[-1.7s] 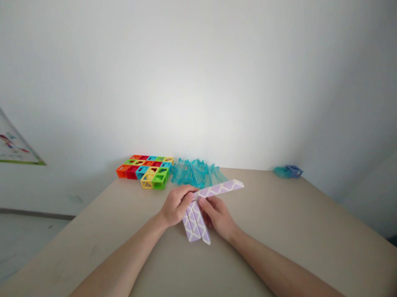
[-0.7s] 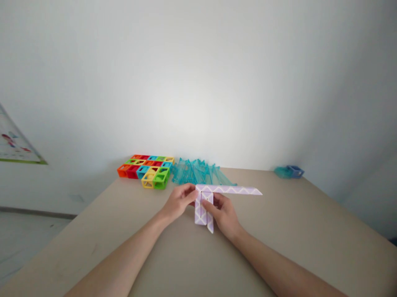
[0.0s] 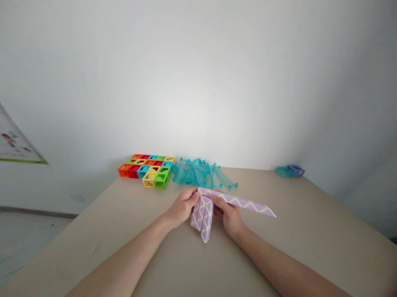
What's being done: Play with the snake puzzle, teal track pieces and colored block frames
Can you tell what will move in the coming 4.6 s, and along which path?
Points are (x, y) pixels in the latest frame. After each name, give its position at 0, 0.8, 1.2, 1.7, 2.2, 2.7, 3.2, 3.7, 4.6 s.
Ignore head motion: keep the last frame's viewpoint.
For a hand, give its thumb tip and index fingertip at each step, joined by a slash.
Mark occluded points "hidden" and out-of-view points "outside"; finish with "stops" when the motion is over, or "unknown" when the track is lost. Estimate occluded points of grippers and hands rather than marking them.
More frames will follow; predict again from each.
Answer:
purple and white snake puzzle: (207, 206) (208, 205) (206, 203) (206, 199) (201, 214) (202, 193) (208, 188) (206, 186) (201, 182)
left hand: (203, 192)/(206, 196) (204, 192)/(207, 198) (203, 191)/(203, 201) (202, 198)/(206, 210) (204, 202)/(206, 226) (197, 185)/(200, 189) (208, 196)/(208, 195) (205, 195)/(206, 195) (199, 186)/(199, 193)
right hand: (212, 195)/(214, 203) (212, 195)/(215, 203) (211, 196)/(209, 200) (217, 195)/(204, 195) (219, 194)/(202, 207) (197, 205)/(199, 196) (206, 198)/(209, 192) (206, 194)/(209, 190) (200, 207)/(203, 197)

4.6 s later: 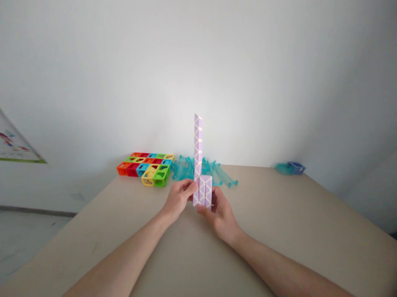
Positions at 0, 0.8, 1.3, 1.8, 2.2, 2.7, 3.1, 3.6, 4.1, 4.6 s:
purple and white snake puzzle: (200, 180) (191, 180) (179, 188) (180, 182) (181, 179) (182, 180) (188, 185) (190, 186) (196, 168) (192, 161)
left hand: (198, 184)/(198, 191) (194, 179)/(195, 181) (199, 188)/(193, 187) (190, 177)/(185, 185) (201, 188)/(194, 182) (200, 190)/(195, 180) (196, 198)/(199, 179) (192, 182)/(192, 172) (202, 192)/(202, 184) (202, 192)/(201, 182)
right hand: (199, 205)/(203, 194) (208, 201)/(212, 186) (203, 197)/(204, 198) (199, 206)/(201, 201) (203, 194)/(200, 199) (209, 190)/(201, 200) (202, 204)/(196, 217) (196, 206)/(195, 211) (201, 203)/(198, 198) (203, 195)/(200, 200)

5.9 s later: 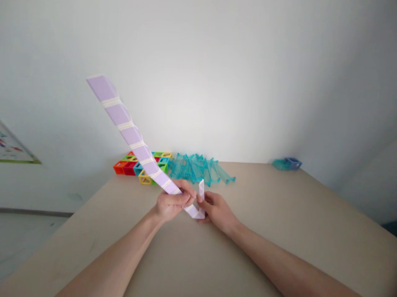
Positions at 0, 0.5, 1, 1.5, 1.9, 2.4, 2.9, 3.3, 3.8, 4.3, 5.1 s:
purple and white snake puzzle: (159, 177) (156, 177) (167, 176) (174, 183) (177, 180) (173, 169) (170, 168) (171, 171) (165, 167) (161, 162) (174, 188)
left hand: (189, 197)/(193, 196) (182, 191)/(187, 191) (159, 163)/(167, 168) (131, 165)/(151, 170) (177, 170)/(178, 173) (200, 187)/(193, 180) (197, 181)/(191, 178) (192, 177)/(187, 178) (191, 179)/(183, 175) (187, 177)/(178, 170) (150, 168)/(147, 179)
right hand: (196, 201)/(197, 202) (199, 199)/(199, 204) (212, 186)/(211, 190) (211, 187)/(210, 187) (211, 187)/(212, 184) (208, 188)/(210, 185) (206, 191)/(207, 186) (205, 195)/(205, 188) (209, 189)/(199, 191) (198, 205)/(199, 206) (214, 197)/(212, 197)

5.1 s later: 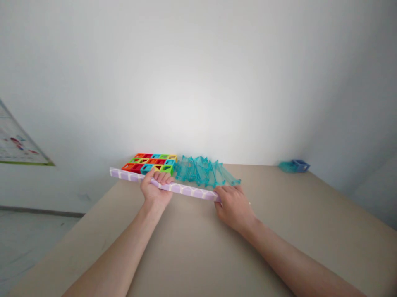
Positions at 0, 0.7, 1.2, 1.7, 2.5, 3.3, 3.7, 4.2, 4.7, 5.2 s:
purple and white snake puzzle: (180, 189) (184, 198) (191, 189) (207, 183) (238, 163) (244, 164) stops
cluster of colored block frames: (152, 164) (152, 164) (152, 164) (152, 164) (152, 164) (152, 164) (152, 164) (151, 167) (134, 173) (156, 222)
red block frame: (148, 156) (148, 156) (148, 156) (148, 156) (148, 156) (148, 156) (148, 156) (146, 156) (131, 161) (150, 192)
red block frame: (136, 168) (136, 168) (136, 168) (136, 168) (136, 168) (136, 168) (136, 168) (134, 169) (132, 191) (128, 228)
yellow block frame: (172, 158) (172, 158) (172, 158) (172, 158) (172, 158) (172, 158) (172, 158) (171, 158) (158, 162) (191, 196)
left hand: (157, 169)/(154, 180) (165, 173)/(161, 185) (164, 171)/(164, 175) (166, 168)/(167, 171) (188, 177)/(191, 182) (169, 173)/(171, 173) (146, 172)/(146, 167) (153, 167)/(154, 163) (138, 176)/(139, 170) (165, 234)/(169, 211)
right hand: (219, 199)/(217, 198) (207, 205)/(209, 206) (221, 199)/(216, 198) (222, 187)/(218, 181) (231, 162)/(230, 160) (237, 164)/(233, 161) (231, 166)/(229, 163) (240, 167)/(236, 167) (241, 173)/(236, 174) (212, 193)/(206, 191)

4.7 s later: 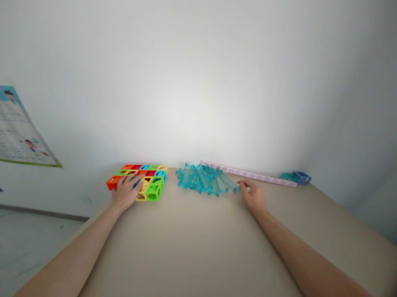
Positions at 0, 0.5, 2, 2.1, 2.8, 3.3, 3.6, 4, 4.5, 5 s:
cluster of colored block frames: (140, 180) (163, 228) (206, 243) stops
red block frame: (136, 167) (155, 199) (193, 218) (193, 218) (192, 214) (189, 201) (188, 198) (189, 194) (191, 198) (190, 197)
red block frame: (138, 197) (134, 234) (187, 269) (187, 269) (187, 269) (187, 269) (187, 269) (187, 269) (182, 274) (183, 255)
yellow block frame: (163, 169) (194, 205) (240, 219) stops
left hand: (142, 182)/(143, 176) (166, 242)/(172, 219) (190, 213)/(192, 215) (190, 214)/(190, 216) (190, 217)/(193, 211) (185, 197)/(190, 204) (183, 193)/(188, 200) (183, 190)/(190, 195) (187, 194)/(189, 199) (187, 194)/(190, 195)
right hand: (242, 184)/(237, 184) (214, 203)/(208, 200) (193, 220)/(193, 217) (192, 221)/(193, 217) (200, 218)/(195, 203) (212, 218)/(208, 216) (213, 218)/(210, 218) (189, 254)/(193, 236) (188, 265)/(189, 265) (191, 243)/(191, 249)

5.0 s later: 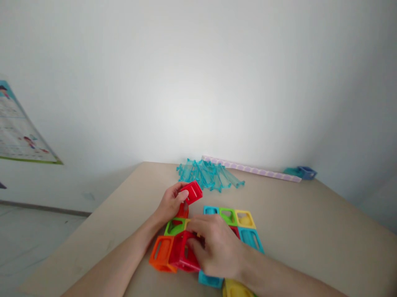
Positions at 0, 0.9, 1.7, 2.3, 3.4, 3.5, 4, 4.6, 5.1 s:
cluster of colored block frames: (211, 241) (211, 241) (211, 241) (211, 241) (198, 234) stops
red block frame: (192, 193) (185, 190) (186, 194) (184, 194) (172, 184) (173, 184) (173, 183) (172, 185) (175, 186)
red block frame: (185, 252) (202, 193) (202, 199) (200, 199) (186, 185) (187, 185) (188, 185) (187, 187) (190, 189)
yellow block frame: (246, 219) (246, 219) (246, 219) (246, 219) hidden hidden (214, 212) (211, 206) (213, 208)
left hand: (189, 190)/(192, 190) (184, 187)/(187, 180) (190, 192)/(193, 192) (192, 202)/(191, 193) (183, 186)/(182, 185) (184, 187)/(182, 186) (184, 187)/(182, 186) (183, 189)/(182, 185) (185, 192)/(184, 186)
right hand: (194, 240)/(194, 246) (207, 188)/(208, 191) (202, 199)/(208, 194) (205, 202)/(199, 192) (213, 219)/(211, 212) (212, 220)/(206, 213) (220, 213)/(212, 194) (217, 217)/(207, 200) (212, 202)/(215, 211)

